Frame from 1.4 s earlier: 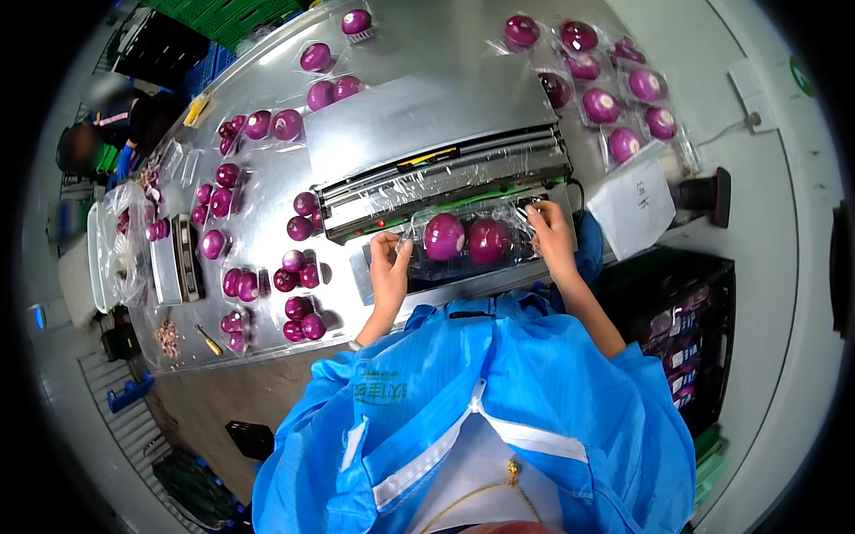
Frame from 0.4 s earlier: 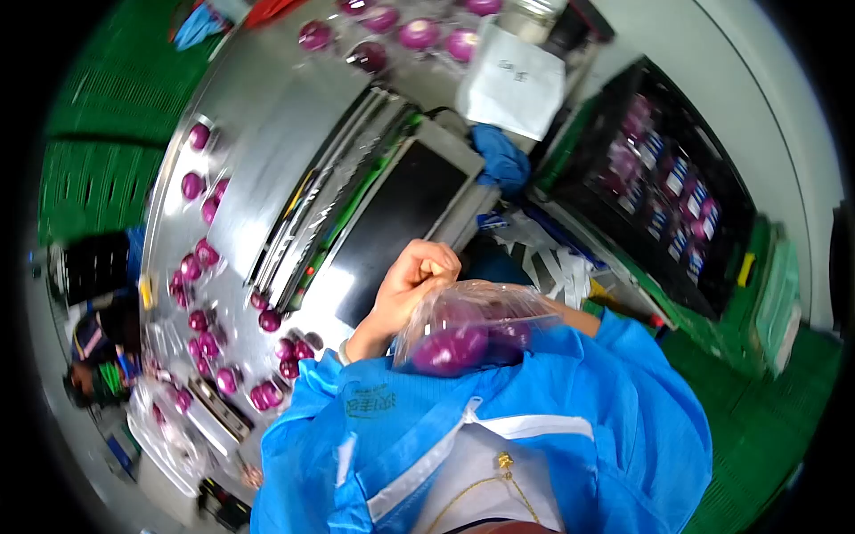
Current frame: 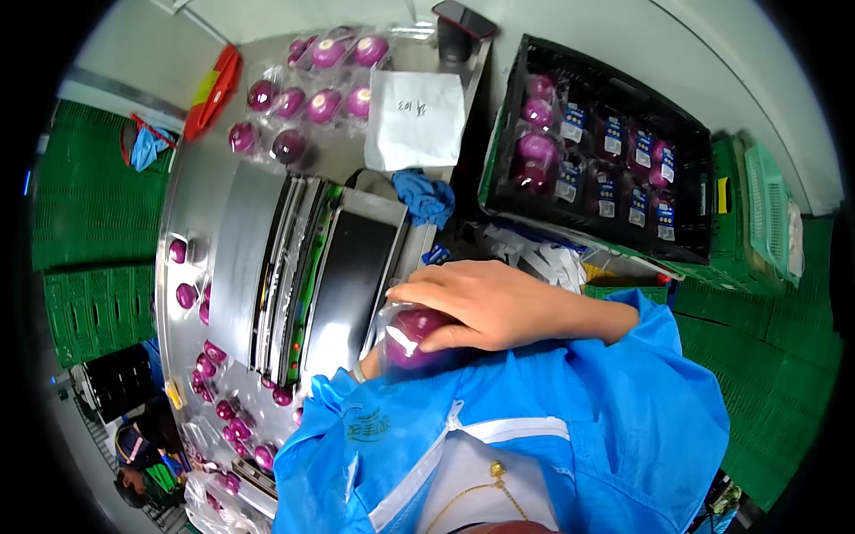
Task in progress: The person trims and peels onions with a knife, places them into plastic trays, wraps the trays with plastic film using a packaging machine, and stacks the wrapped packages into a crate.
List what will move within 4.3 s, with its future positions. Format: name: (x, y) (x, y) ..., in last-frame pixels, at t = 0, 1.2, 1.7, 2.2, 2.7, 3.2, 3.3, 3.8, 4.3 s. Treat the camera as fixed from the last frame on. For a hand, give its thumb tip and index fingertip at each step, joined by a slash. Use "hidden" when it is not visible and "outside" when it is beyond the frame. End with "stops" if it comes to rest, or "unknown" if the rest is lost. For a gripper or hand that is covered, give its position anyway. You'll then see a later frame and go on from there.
clear tray of two red onions: (425, 339) (581, 122) hidden hidden hidden hidden hidden hidden hidden
clear tray of two red onions: (266, 457) (266, 457) (266, 457) (266, 457) (266, 457) (266, 457) (266, 457) (286, 468) (263, 469)
left hand: (468, 293)/(475, 262) (475, 201)/(476, 187) (374, 296)/(372, 285) (326, 385)/(324, 380) (342, 410)/(339, 406) (325, 468)/(326, 468) (323, 464)/(324, 462) (313, 458)/(313, 464) (296, 461)/(291, 465)
right hand: (436, 320)/(414, 289) (597, 116)/(599, 111) (573, 70)/(575, 67) (351, 312)/(342, 314) (355, 356)/(340, 366) (351, 351)/(341, 364) (350, 351)/(341, 363) (346, 355)/(338, 366) (350, 351)/(342, 359)

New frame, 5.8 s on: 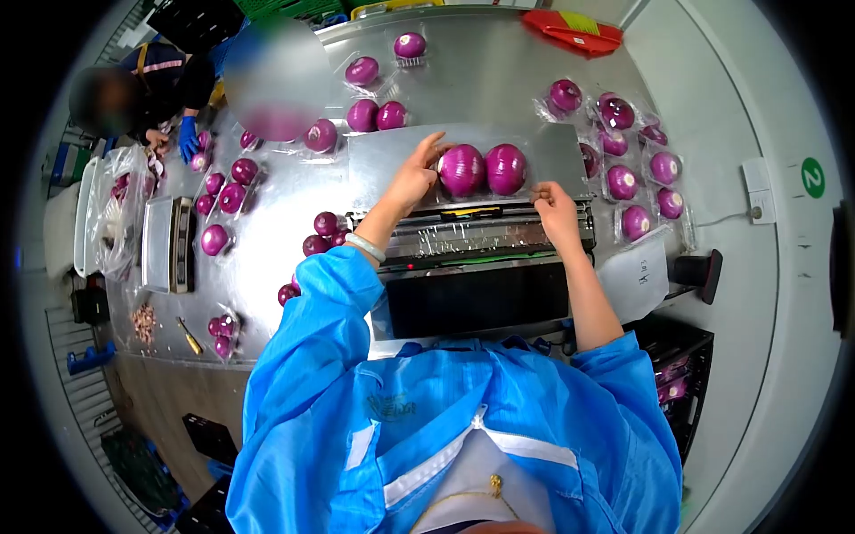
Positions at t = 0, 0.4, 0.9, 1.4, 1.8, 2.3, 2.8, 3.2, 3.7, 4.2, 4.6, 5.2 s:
clear tray of two red onions: (482, 170) (487, 168) (487, 168) (486, 171) (500, 236) (494, 301) (498, 331) (510, 365) (567, 453) (650, 438) (623, 412) (632, 407)
clear plastic wrapping film: (468, 239) (479, 241) (505, 159) (479, 194) (488, 240) (472, 232) stops
left hand: (431, 182)/(441, 132) (398, 236)/(385, 239) (372, 119)/(384, 123) (459, 142)/(453, 155) (449, 194)/(459, 234) (442, 281)/(432, 284) (428, 289)/(429, 276) (514, 329)/(520, 308) (582, 439)/(603, 423) (642, 415)/(658, 413) (633, 409)/(655, 397) (632, 411)/(654, 399)
right hand: (536, 201)/(535, 188) (562, 226)/(575, 226) (636, 144)/(627, 151) (508, 143)/(510, 160) (536, 194)/(532, 219) (537, 287)/(537, 281) (574, 334)/(577, 331) (516, 356)/(505, 352) (607, 439)/(613, 412) (670, 444)/(661, 430) (643, 419)/(634, 409) (632, 405)/(648, 403)

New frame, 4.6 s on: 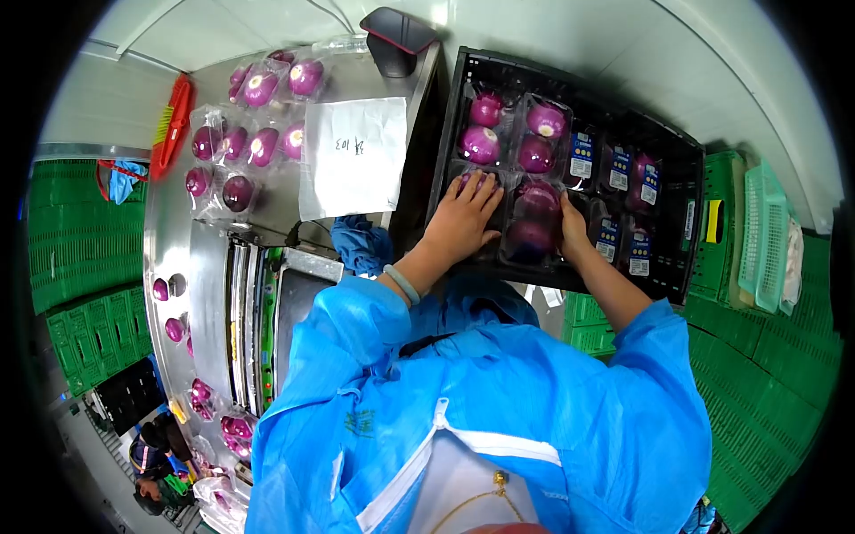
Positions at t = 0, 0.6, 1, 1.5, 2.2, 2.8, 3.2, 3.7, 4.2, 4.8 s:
clear tray of two red onions: (533, 220) (543, 196) hidden hidden hidden hidden hidden hidden hidden hidden
clear tray of two red onions, one darker: (235, 427) (235, 427) (235, 427) (234, 427) (201, 442) (191, 346) (190, 346) (190, 346) (190, 346) (236, 387)
clear plastic wrapping film: (254, 327) (254, 327) (254, 327) (254, 327) (254, 327) (254, 327) (260, 334) (182, 357) (227, 323) (260, 364)
left hand: (499, 233)/(501, 189) (421, 298)/(411, 262) (249, 438)/(246, 438) (255, 428)/(256, 430) (220, 444)/(216, 443) (193, 356)/(187, 342) (234, 398)/(236, 402) (163, 421)/(169, 418) (186, 345)/(200, 339) (226, 388)/(259, 382)
right hand: (564, 192)/(545, 196) (531, 202)/(550, 171) (322, 325)/(310, 314) (281, 402)/(275, 401) (214, 374)/(204, 372) (207, 306)/(201, 298) (227, 278)/(226, 266) (141, 300)/(148, 306) (185, 310)/(198, 302) (216, 345)/(244, 337)

